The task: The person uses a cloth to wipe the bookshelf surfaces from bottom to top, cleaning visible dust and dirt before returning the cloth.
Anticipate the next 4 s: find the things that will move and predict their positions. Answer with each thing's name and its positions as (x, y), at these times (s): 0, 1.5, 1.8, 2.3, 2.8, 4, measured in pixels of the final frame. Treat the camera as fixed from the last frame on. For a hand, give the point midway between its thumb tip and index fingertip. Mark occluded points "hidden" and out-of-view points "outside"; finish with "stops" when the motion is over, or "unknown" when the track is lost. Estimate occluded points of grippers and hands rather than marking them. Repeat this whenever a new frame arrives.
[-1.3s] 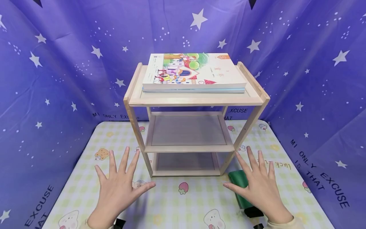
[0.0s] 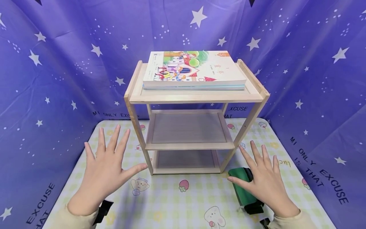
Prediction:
left hand: (142, 147) (134, 104) (134, 89) (135, 69) (140, 57) (156, 64)

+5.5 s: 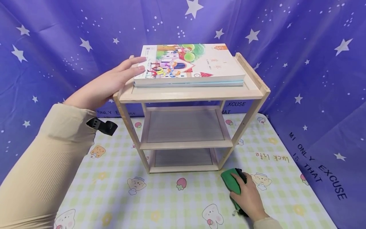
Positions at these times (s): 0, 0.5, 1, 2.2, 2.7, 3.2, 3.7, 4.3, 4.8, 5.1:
green cloth with black trim: (235, 185) (229, 186) (218, 182) (204, 166) (201, 162) (200, 161) (200, 160) (198, 161) (195, 162) (190, 163)
right hand: (237, 183) (231, 185) (220, 181) (208, 168) (204, 163) (203, 161) (203, 160) (200, 163) (197, 164) (193, 165)

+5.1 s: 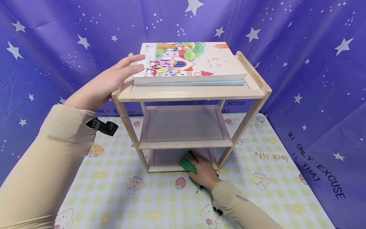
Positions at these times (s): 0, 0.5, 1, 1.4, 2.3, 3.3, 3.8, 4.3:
green cloth with black trim: (189, 163) (184, 163) (182, 163) (177, 163) (167, 163) (161, 162) stops
right hand: (192, 164) (187, 165) (185, 164) (179, 164) (169, 164) (162, 165) (163, 166) (165, 168)

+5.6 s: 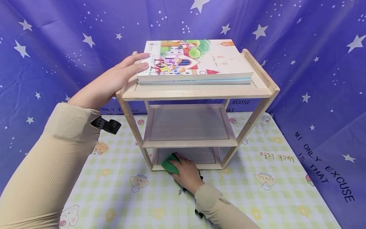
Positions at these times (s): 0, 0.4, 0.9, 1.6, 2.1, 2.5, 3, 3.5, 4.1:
green cloth with black trim: (172, 165) (176, 165) (179, 166) (183, 166) (185, 166) (188, 166) (193, 165) (198, 165) (202, 164)
right hand: (175, 167) (180, 168) (183, 168) (187, 168) (189, 168) (193, 168) (197, 167) (202, 166) (207, 164)

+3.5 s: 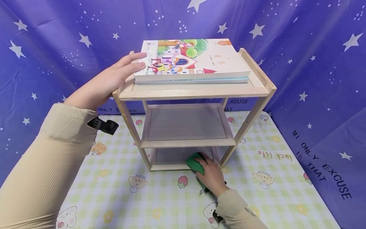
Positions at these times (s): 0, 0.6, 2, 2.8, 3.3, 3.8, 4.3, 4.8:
green cloth with black trim: (196, 164) (201, 163) (201, 163) (199, 163) (195, 163) (191, 163) (189, 164) (186, 163)
right hand: (200, 165) (205, 163) (206, 163) (203, 163) (200, 164) (195, 164) (193, 165) (190, 165)

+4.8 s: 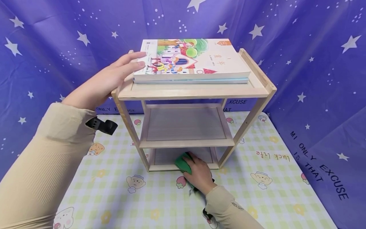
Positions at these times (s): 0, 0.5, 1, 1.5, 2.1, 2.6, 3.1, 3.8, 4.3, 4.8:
green cloth with black trim: (185, 163) (183, 164) (180, 164) (177, 164) (174, 165) (171, 165) (168, 165) stops
right hand: (189, 165) (187, 165) (185, 165) (182, 166) (178, 166) (175, 166) (172, 167) (166, 167) (166, 169) (169, 170)

